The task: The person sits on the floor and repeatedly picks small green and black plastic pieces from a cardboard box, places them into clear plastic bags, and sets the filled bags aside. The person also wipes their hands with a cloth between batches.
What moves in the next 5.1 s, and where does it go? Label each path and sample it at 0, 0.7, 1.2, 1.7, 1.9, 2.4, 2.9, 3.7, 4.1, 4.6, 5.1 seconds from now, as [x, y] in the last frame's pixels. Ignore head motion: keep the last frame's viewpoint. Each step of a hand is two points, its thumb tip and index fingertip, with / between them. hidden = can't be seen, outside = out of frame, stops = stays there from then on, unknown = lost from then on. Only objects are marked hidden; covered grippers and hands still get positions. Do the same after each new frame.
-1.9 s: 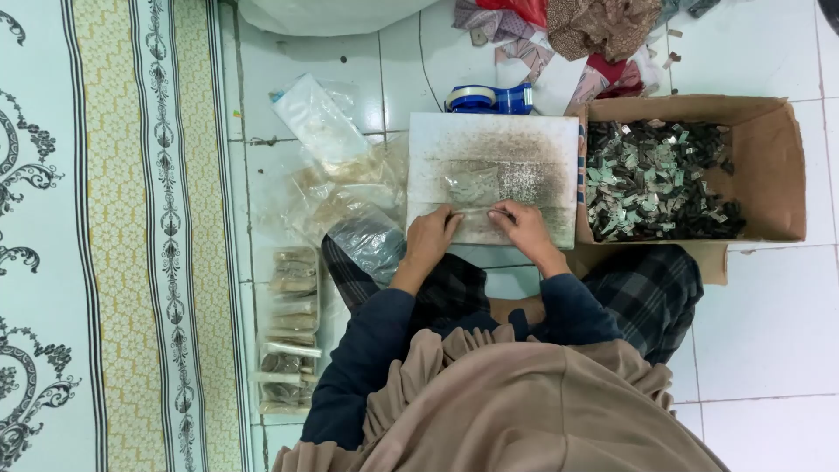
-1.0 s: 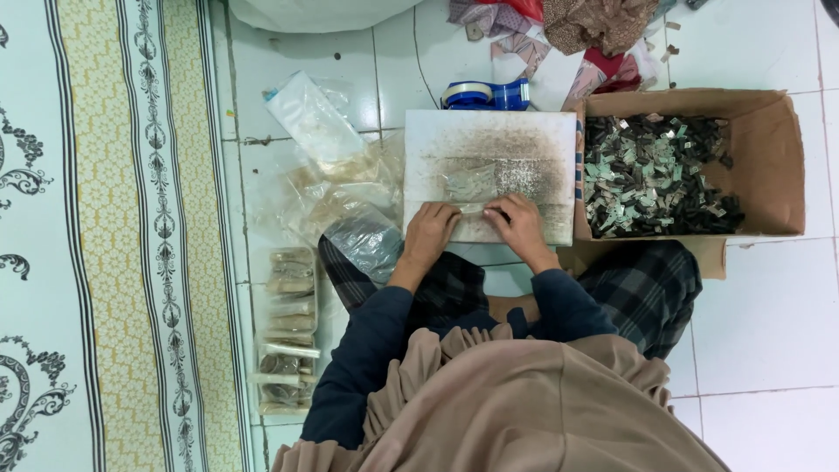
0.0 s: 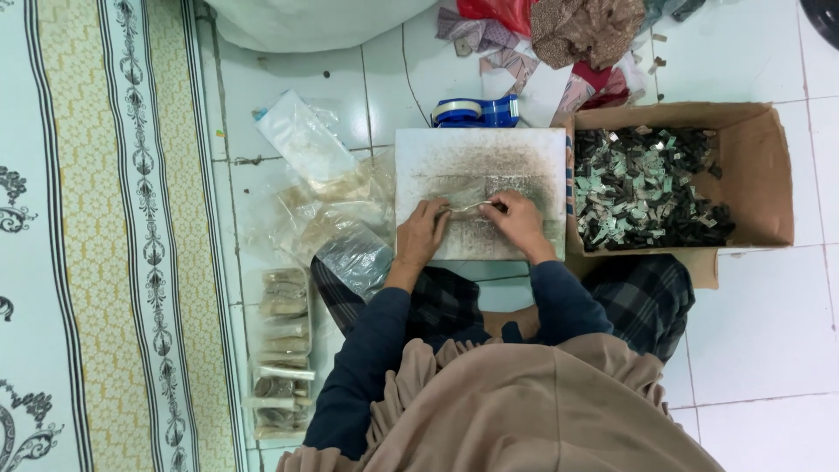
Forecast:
rolled clear plastic packet: [465, 205] [460, 209] [459, 208] [457, 209] [458, 212] [453, 209] [463, 211] [353, 262] [283, 320] [284, 315] [280, 303]
strip of clear tape: hidden hidden [512, 104] [516, 115] [524, 117] [457, 210] hidden hidden hidden hidden hidden
left hand: [448, 213]/[447, 202] [444, 212]/[451, 209] [442, 211]/[448, 209] [442, 213]/[447, 210] [442, 214]/[448, 211] [444, 217]/[446, 214] [437, 219]/[444, 214] [304, 270]/[312, 258] [251, 355]/[249, 343] [270, 341]/[261, 334] [348, 275]/[351, 260]
right hand: [481, 207]/[487, 203] [503, 108]/[502, 106] [505, 106]/[510, 102] [526, 113]/[530, 117] [530, 105]/[529, 105] [463, 213]/[461, 206] [468, 209]/[483, 187] [342, 275]/[337, 275] [268, 321]/[268, 312] [280, 323]/[272, 320] [436, 244]/[430, 236]

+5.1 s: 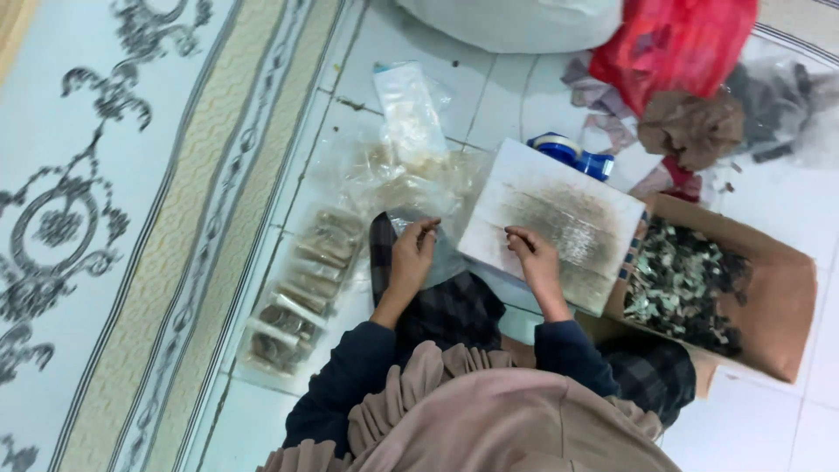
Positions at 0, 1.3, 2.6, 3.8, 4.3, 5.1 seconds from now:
brown patterned cloth: [690, 127] [669, 124] [587, 264] [558, 273] [572, 260] [566, 272]
left hand: [429, 230]/[437, 218] [574, 233]/[580, 221] [599, 263]/[584, 232] [600, 251]/[574, 256] [611, 282]/[601, 257] [585, 252]/[585, 283]
right hand: [514, 238]/[508, 230] [654, 143]/[664, 144] [617, 296]/[608, 259] [680, 328]/[629, 281] [593, 270]/[575, 272] [567, 277]/[579, 255]

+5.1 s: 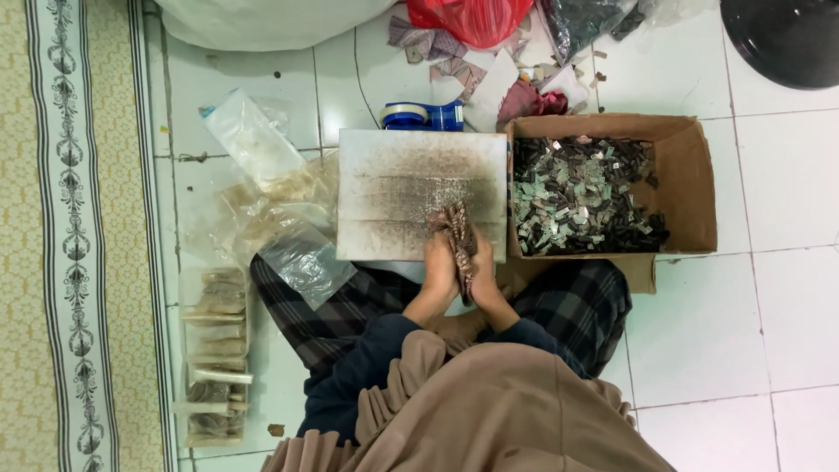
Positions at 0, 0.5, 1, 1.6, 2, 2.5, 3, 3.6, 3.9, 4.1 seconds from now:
brown patterned cloth: [458, 239] [463, 212] [513, 85] [490, 99] stops
left hand: [446, 219]/[458, 249] [453, 217]/[449, 203] [458, 265]/[464, 255] [460, 259]/[467, 252] [529, 223]/[540, 216] [517, 228]/[514, 232] [518, 230]/[516, 232] [532, 228]/[525, 193] [543, 231]/[534, 193] [543, 232]/[537, 197]
right hand: [448, 247]/[456, 219] [464, 201]/[468, 200] [521, 95]/[530, 72] [561, 154]/[565, 144] [599, 206]/[598, 196] [567, 201]/[582, 181] [558, 215]/[555, 208] [582, 208]/[599, 192] [583, 211]/[594, 196] [580, 215]/[590, 198]

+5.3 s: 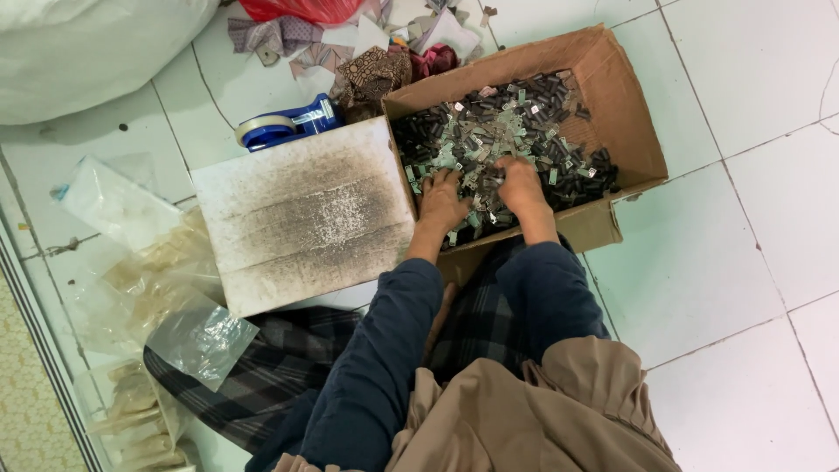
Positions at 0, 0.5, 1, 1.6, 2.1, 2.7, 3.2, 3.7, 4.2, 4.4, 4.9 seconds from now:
bunch of small shiny green pieces: hidden hidden hidden [471, 179] [473, 168] [471, 172] [349, 201] [317, 217] [312, 212] stops
left hand: [469, 201]/[460, 176] [460, 181]/[457, 180] [466, 196]/[455, 171] [472, 186]/[473, 177] [477, 165]/[477, 164] [466, 168]/[465, 165] [335, 203]/[335, 203] [279, 225]/[270, 206] [456, 186]/[464, 172] [476, 199]/[476, 184] [475, 214]/[465, 185]
right hand: [506, 188]/[498, 167] [489, 178]/[478, 166] [486, 186]/[478, 160] [482, 171]/[478, 167] [483, 172]/[474, 156] [474, 182]/[472, 152] [350, 217]/[337, 195] [319, 223]/[298, 200] [483, 162]/[472, 153] [511, 179]/[502, 174] [489, 196]/[490, 186]

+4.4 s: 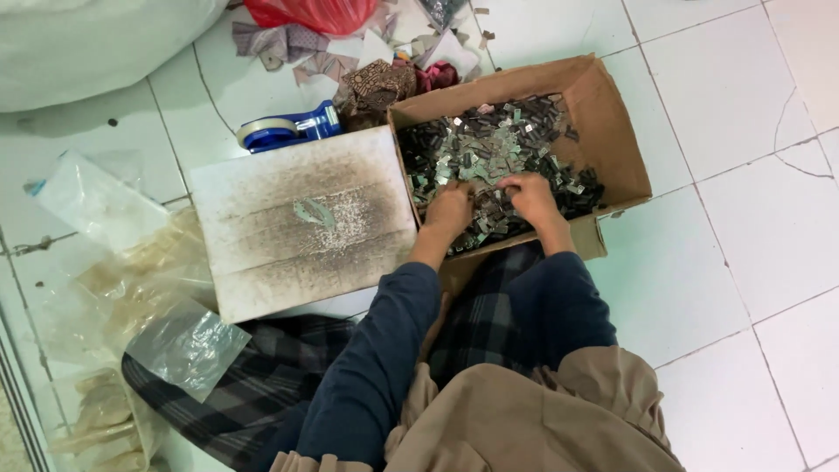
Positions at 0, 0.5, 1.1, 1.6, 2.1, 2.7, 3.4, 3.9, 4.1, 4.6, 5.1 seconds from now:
bunch of small shiny green pieces: hidden hidden hidden [478, 180] [473, 182] [488, 170] [336, 214] [323, 231] [322, 232] [313, 229] [313, 229]
left hand: [473, 203]/[473, 189] [472, 218]/[462, 190] [474, 201]/[476, 184] [477, 179]/[473, 175] [470, 181]/[470, 175] [466, 174]/[467, 169] [328, 222]/[322, 210] [310, 239]/[299, 226] [307, 239]/[299, 226] [451, 190]/[458, 177] [455, 202]/[468, 179]
right hand: [506, 186]/[497, 181] [487, 200]/[486, 192] [485, 190]/[487, 183] [484, 182]/[482, 177] [489, 199]/[489, 195] [494, 175]/[494, 172] [345, 218]/[343, 211] [324, 233]/[325, 227] [324, 234]/[323, 229] [472, 180]/[470, 174] [491, 191]/[493, 177]

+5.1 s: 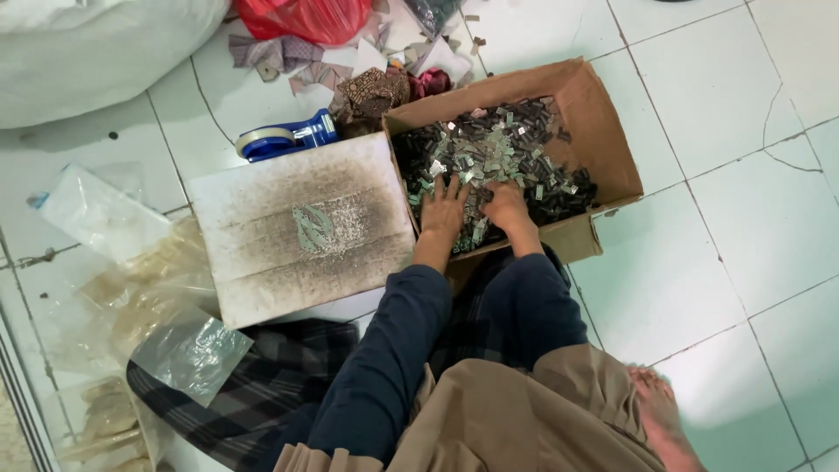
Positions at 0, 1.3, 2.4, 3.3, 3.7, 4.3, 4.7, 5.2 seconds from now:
bunch of small shiny green pieces: hidden [447, 185] [363, 238] [315, 272] stops
left hand: [453, 211]/[466, 187] [434, 173]/[434, 167] [340, 261]/[330, 245] [416, 229]/[425, 213] [456, 253]/[447, 211] [460, 227]/[451, 202] [477, 242]/[458, 207] [466, 240]/[467, 220]
right hand: [490, 199]/[491, 184] [453, 209]/[453, 200] [366, 244]/[362, 229] [434, 208]/[428, 199] [508, 185]/[507, 175] [489, 185]/[495, 168] [479, 218]/[477, 210] [460, 177]/[460, 151]

